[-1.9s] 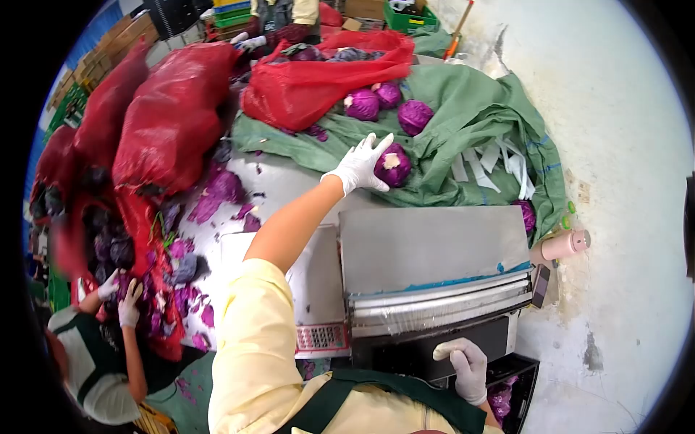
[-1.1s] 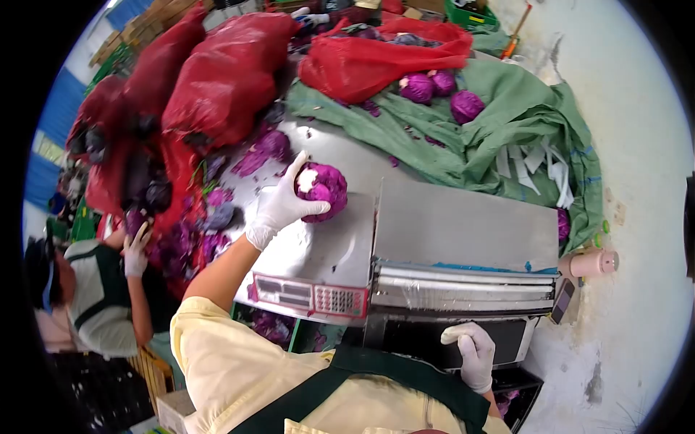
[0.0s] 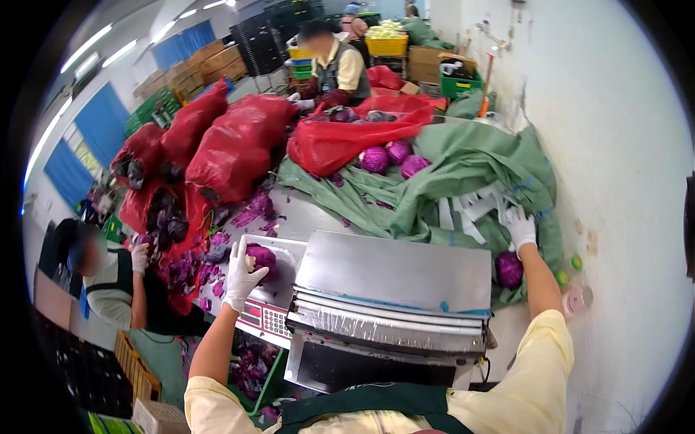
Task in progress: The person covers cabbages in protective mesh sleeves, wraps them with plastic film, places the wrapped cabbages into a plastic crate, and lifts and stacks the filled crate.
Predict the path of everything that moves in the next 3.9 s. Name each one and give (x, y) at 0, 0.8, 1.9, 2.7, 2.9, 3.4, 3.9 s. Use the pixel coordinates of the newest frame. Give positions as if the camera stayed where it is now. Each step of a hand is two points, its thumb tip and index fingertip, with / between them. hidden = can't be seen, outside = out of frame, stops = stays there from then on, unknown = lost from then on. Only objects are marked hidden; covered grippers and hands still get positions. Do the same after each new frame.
purple cabbage: (258, 263) (262, 276) (262, 276) (257, 363) (290, 372) (370, 350) (377, 267)
white foam mesh sleeve: (506, 213) (351, 394) (253, 257) (259, 373) (295, 381) (370, 354) (378, 272)
left hand: (265, 272)/(243, 237) (318, 369)/(318, 358) (223, 258)/(223, 261) (238, 325)/(262, 337) (250, 335)/(272, 344) (282, 333)/(287, 299) (372, 238)/(378, 237)
right hand: (511, 226)/(509, 217) (335, 385)/(339, 381) (271, 241)/(277, 242) (249, 358)/(256, 367) (307, 353)/(305, 359) (408, 336)/(373, 329) (383, 241)/(389, 227)

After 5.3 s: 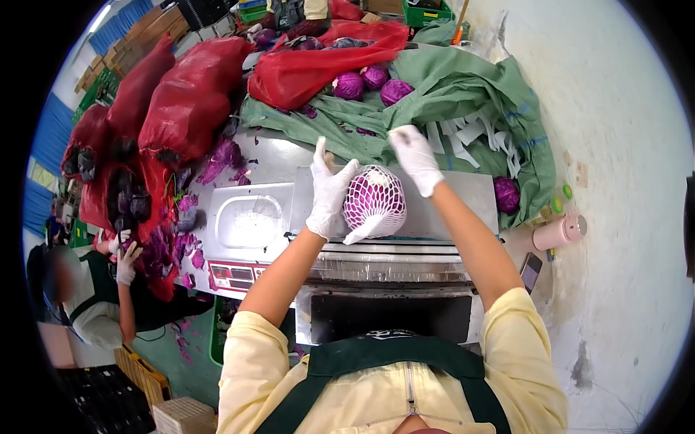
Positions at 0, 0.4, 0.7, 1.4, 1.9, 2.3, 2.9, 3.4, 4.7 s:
purple cabbage: (375, 201) (403, 209) (399, 211) (399, 211) (394, 213) (421, 218) (421, 218) (426, 216) (417, 348)
white foam mesh sleeve: (375, 204) (405, 210) (399, 214) (399, 214) (393, 216) (424, 219) (424, 219) (427, 214) (417, 348)
clear plastic film sheet: hidden hidden hidden hidden hidden hidden (420, 275) (436, 223) (415, 348)
left hand: (346, 159)/(335, 149) (382, 173)/(390, 171) (364, 203)/(361, 176) (316, 269)/(324, 256) (375, 210)/(368, 204) (321, 259)/(341, 232) (321, 262)/(331, 259) (423, 221)/(416, 190) (355, 347)/(363, 355)
right hand: (393, 134)/(393, 136) (420, 170)/(401, 178) (459, 200)/(460, 183) (460, 274)/(458, 267) (408, 201)/(404, 175) (482, 252)/(473, 225) (508, 269)/(506, 272) (436, 237)/(431, 199) (473, 347)/(458, 356)

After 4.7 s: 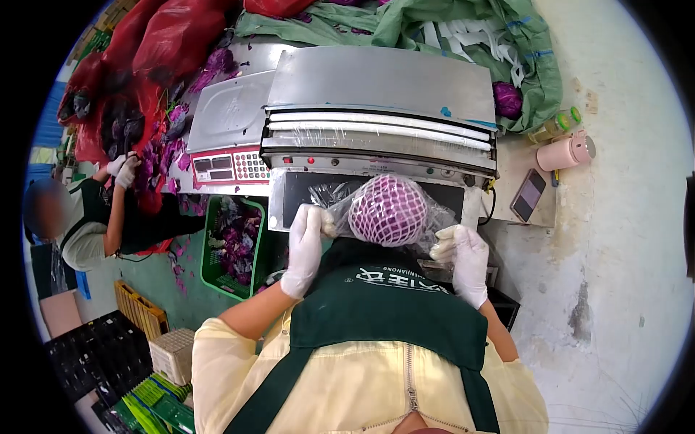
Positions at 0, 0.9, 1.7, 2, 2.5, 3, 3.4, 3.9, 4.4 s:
purple cabbage: (388, 210) (382, 324) outside outside outside hidden hidden hidden hidden
white foam mesh sleeve: (388, 210) (385, 320) outside outside outside hidden hidden hidden hidden
clear plastic film sheet: (388, 215) (384, 314) outside outside outside hidden hidden hidden hidden
purple cabbage: hidden hidden hidden hidden hidden (174, 111) (174, 111) (175, 103) (188, 97)
left hand: (316, 209)/(327, 222) (372, 265)/(384, 261) outside outside outside (174, 326)/(170, 313) (179, 146)/(166, 137) (191, 100)/(172, 84) (182, 96)/(178, 94)
right hand: (460, 226)/(441, 237) (371, 290)/(354, 298) (273, 419)/(269, 413) (273, 431)/(274, 431) (258, 418)/(257, 417) (276, 286)/(271, 288) (387, 187)/(374, 184) (298, 111)/(302, 114) (272, 115)/(270, 116)

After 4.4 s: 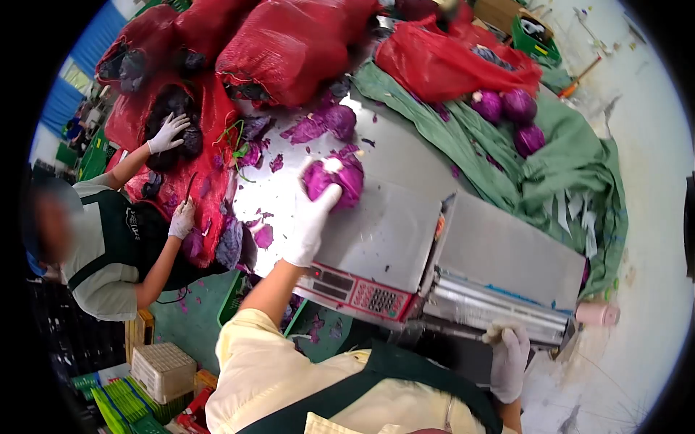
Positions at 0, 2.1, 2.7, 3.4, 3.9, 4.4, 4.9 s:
purple cabbage: (335, 180) (488, 232) (572, 288) (566, 279) (565, 284) (540, 367) (524, 376)
clear plastic film sheet: hidden hidden hidden (551, 326) (567, 288) (546, 364) (529, 379)
left hand: (338, 186)/(314, 162) (496, 218)/(479, 203) (569, 295)/(573, 257) (515, 311)/(517, 304) (551, 306)/(584, 265) (551, 337)/(532, 371) (491, 386)/(487, 384)
right hand: (506, 331)/(499, 325) (576, 345)/(571, 337) (593, 293)/(590, 273) (572, 331)/(573, 329) (574, 268)/(578, 251) (542, 385)/(529, 366) (536, 386)/(525, 379)

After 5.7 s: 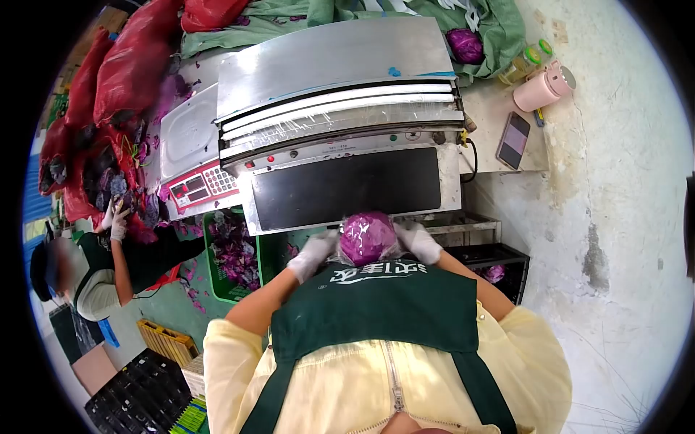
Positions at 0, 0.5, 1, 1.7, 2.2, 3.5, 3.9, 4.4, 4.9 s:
purple cabbage: (367, 239) (351, 278) (358, 281) (489, 289) (501, 295) hidden hidden hidden hidden
clear plastic film sheet: (367, 240) (351, 276) (358, 281) (490, 290) (501, 295) hidden hidden hidden hidden
dark purple cabbage: outside outside outside outside outside outside outside (291, 11) (289, 26)
left hand: (338, 236)/(343, 239) (353, 255)/(372, 253) (343, 221)/(374, 244) (491, 274)/(486, 272) (508, 283)/(502, 277) outside outside (289, 5)/outside (290, 15)/(287, 2)
right hand: (390, 225)/(393, 232) (351, 225)/(376, 222) (399, 256)/(394, 245) (488, 284)/(495, 286) (503, 301)/(516, 300) (466, 182)/(452, 182) (462, 168)/(447, 164) (460, 175)/(448, 174) (459, 168)/(447, 167)

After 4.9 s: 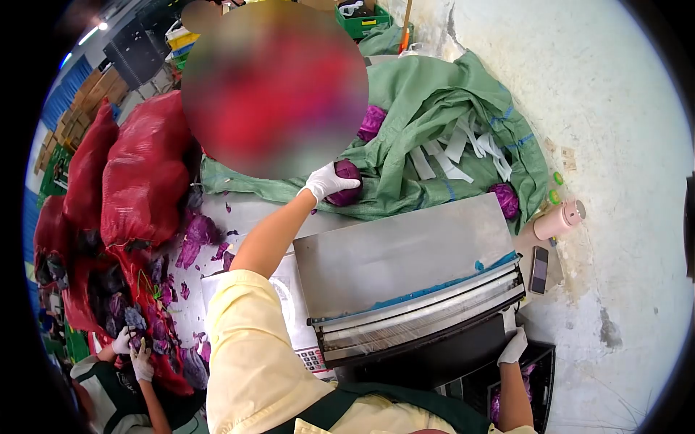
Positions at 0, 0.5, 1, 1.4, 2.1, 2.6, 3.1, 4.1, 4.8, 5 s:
dark purple cabbage: (342, 182) (307, 182) (244, 302) (255, 327) (267, 355) stops
white foam mesh sleeve: hidden hidden hidden (504, 157) (587, 263) outside outside outside (245, 353) (262, 352)
left hand: (354, 178)/(346, 156) (300, 165)/(299, 168) (259, 303)/(225, 276) (272, 334)/(232, 307) outside outside outside outside (209, 370)/(210, 370) (248, 368)/(246, 365)
right hand: (519, 327)/(510, 328) (523, 331)/(513, 331) (543, 302)/(541, 298) (503, 174)/(495, 168) (585, 260)/(588, 247) outside outside outside (252, 316)/(254, 306) (261, 333)/(259, 332)

